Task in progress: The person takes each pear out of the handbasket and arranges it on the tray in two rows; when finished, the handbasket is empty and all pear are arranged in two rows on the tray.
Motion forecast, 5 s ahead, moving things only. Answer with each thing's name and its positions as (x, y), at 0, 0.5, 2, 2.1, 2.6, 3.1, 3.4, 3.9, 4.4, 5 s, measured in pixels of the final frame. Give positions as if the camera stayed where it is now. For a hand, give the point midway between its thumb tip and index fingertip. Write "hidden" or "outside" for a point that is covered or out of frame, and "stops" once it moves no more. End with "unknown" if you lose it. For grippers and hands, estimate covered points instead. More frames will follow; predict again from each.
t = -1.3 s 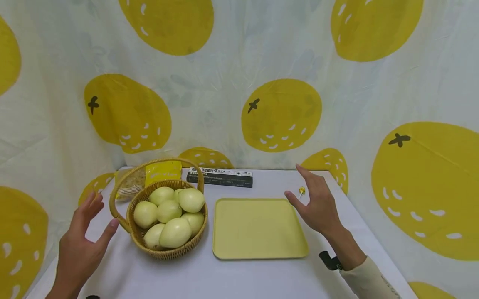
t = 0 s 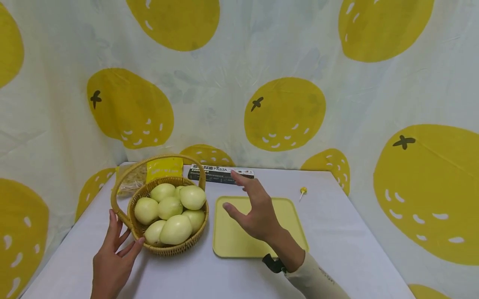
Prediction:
pale yellow pear: (177, 230) (177, 230) (176, 229) (176, 229) (179, 226) (194, 215) (205, 208) (224, 203) (232, 201) (231, 202)
right hand: (232, 190) (203, 202) (180, 230) (180, 230) (182, 226) (199, 215) (211, 208) (230, 202) (238, 199) (235, 200)

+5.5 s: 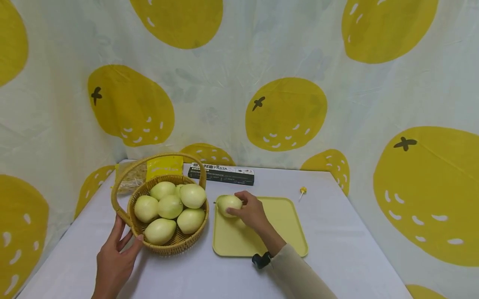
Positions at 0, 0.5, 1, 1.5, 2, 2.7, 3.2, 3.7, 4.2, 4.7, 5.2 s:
right hand: (234, 203) (236, 205) (232, 207) (230, 204) (231, 200) (231, 197) (234, 198) (238, 191) (231, 189) (213, 194) (200, 196)

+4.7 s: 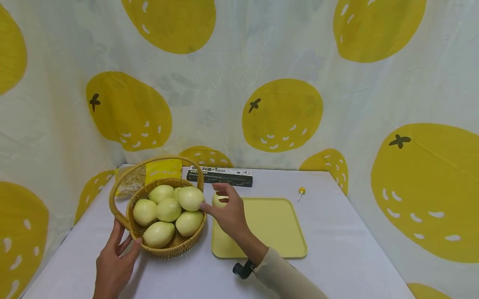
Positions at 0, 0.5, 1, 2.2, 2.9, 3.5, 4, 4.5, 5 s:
pale yellow pear: (191, 199) (191, 199) (191, 200) (195, 201) (214, 198) (233, 197) (239, 197) (242, 200) (242, 203)
right hand: (210, 195) (197, 198) (195, 198) (199, 200) (218, 197) (238, 195) (244, 196) (248, 199) (248, 203)

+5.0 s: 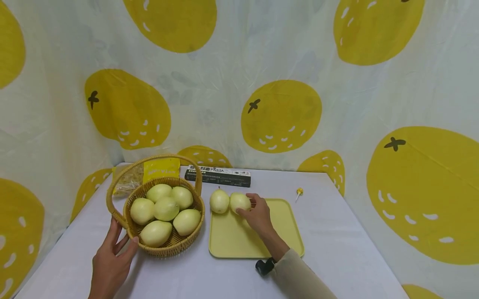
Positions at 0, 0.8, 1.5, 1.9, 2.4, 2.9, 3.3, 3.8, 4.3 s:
right hand: (246, 203) (247, 201) (247, 202) (248, 202) (245, 196) (230, 196) (216, 198) (202, 200) (186, 201)

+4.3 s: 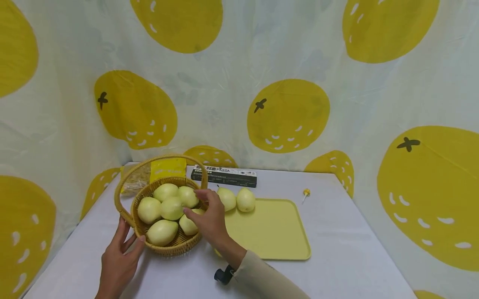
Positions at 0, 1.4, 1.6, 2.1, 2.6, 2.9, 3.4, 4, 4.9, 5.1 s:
pale yellow pear: (172, 208) (174, 207) (175, 207) (178, 205) (186, 203) (195, 203) (211, 203) (237, 201) (265, 199) (268, 198)
right hand: (192, 201) (174, 206) (175, 206) (178, 203) (187, 200) (197, 200) (215, 200) (243, 198) (271, 194) (275, 194)

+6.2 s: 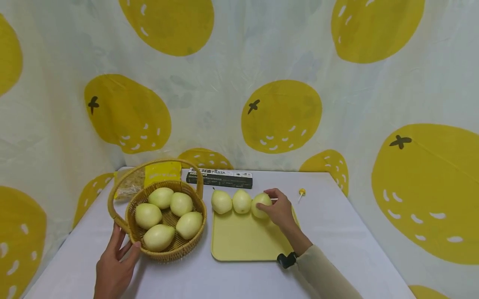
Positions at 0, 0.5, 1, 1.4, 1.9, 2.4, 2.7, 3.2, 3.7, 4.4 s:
right hand: (265, 199) (267, 199) (268, 202) (268, 202) (268, 203) (269, 204) (269, 204) (272, 203) (265, 196) (243, 200)

